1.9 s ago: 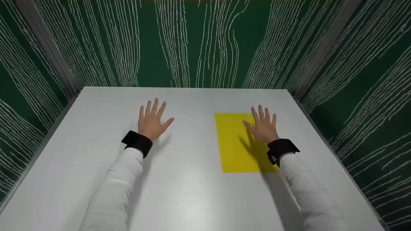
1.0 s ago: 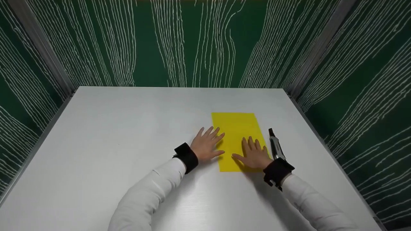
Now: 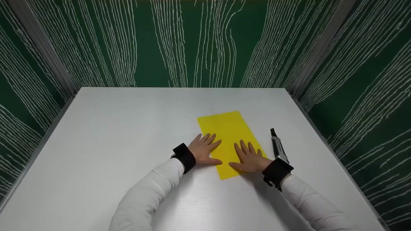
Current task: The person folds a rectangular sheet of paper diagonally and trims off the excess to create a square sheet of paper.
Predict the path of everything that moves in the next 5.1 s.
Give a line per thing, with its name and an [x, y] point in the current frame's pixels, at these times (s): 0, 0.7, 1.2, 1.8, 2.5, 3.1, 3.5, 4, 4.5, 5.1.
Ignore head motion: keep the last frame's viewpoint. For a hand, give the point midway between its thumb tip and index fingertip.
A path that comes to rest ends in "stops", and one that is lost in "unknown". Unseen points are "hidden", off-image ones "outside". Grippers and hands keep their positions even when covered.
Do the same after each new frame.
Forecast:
yellow sheet of paper: [230, 141] [215, 145] [205, 146] [201, 148] [201, 148] [201, 148] [201, 148] [201, 147] [202, 147] [197, 141]
left hand: [229, 150] [218, 151] [208, 152] unknown
right hand: [240, 152] [229, 156] [223, 163] [220, 165] unknown

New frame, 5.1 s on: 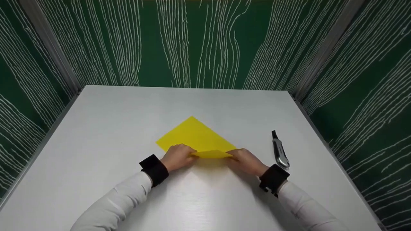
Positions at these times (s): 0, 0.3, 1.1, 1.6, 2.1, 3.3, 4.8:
left hand: [204, 157] [199, 155] [202, 137] [205, 142] [206, 143] [206, 142] [210, 148]
right hand: [234, 157] [241, 155] [236, 146] [235, 143] [234, 141] [212, 152] [213, 153]

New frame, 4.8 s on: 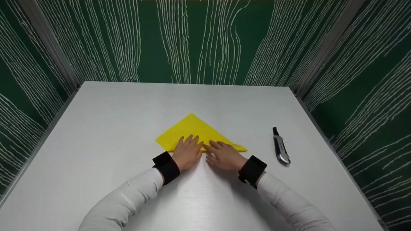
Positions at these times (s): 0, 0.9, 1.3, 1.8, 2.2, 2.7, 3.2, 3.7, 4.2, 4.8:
left hand: [211, 145] [213, 156] stops
right hand: [214, 150] [215, 150] [217, 154] [218, 157] [220, 157] [232, 157] [243, 158] [251, 158] [254, 158] [250, 155]

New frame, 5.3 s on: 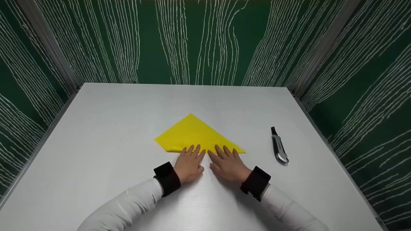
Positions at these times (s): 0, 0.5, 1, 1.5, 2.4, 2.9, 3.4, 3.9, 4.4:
left hand: [211, 157] [211, 157] [209, 158] [202, 158] [181, 159] [180, 159] [182, 158] [205, 160] [208, 156]

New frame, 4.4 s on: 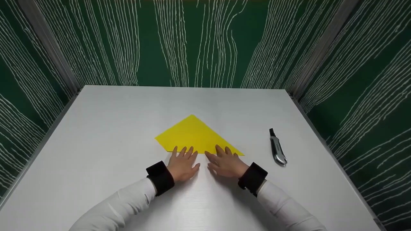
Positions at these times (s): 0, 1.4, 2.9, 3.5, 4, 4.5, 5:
yellow sheet of paper: [195, 138] [204, 130] stops
left hand: [206, 157] [202, 144] [190, 132] stops
right hand: [215, 157] [211, 151] [211, 149] [227, 161] [235, 168] [235, 165] [219, 144]

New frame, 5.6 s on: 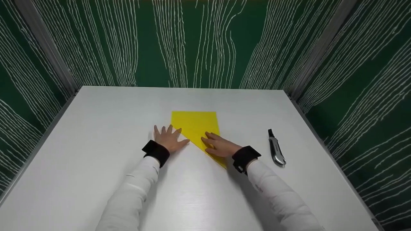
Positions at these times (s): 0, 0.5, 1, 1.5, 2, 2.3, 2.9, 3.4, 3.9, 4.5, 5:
yellow sheet of paper: [200, 131] [199, 132] [197, 133] [196, 133] [195, 131] [195, 130] [201, 131] [202, 132] [203, 135] [203, 139] [205, 148]
left hand: [192, 133] [186, 131] [182, 129] [179, 125] [178, 123] [177, 123] [180, 123] [181, 124] [184, 127] [186, 132] [186, 136]

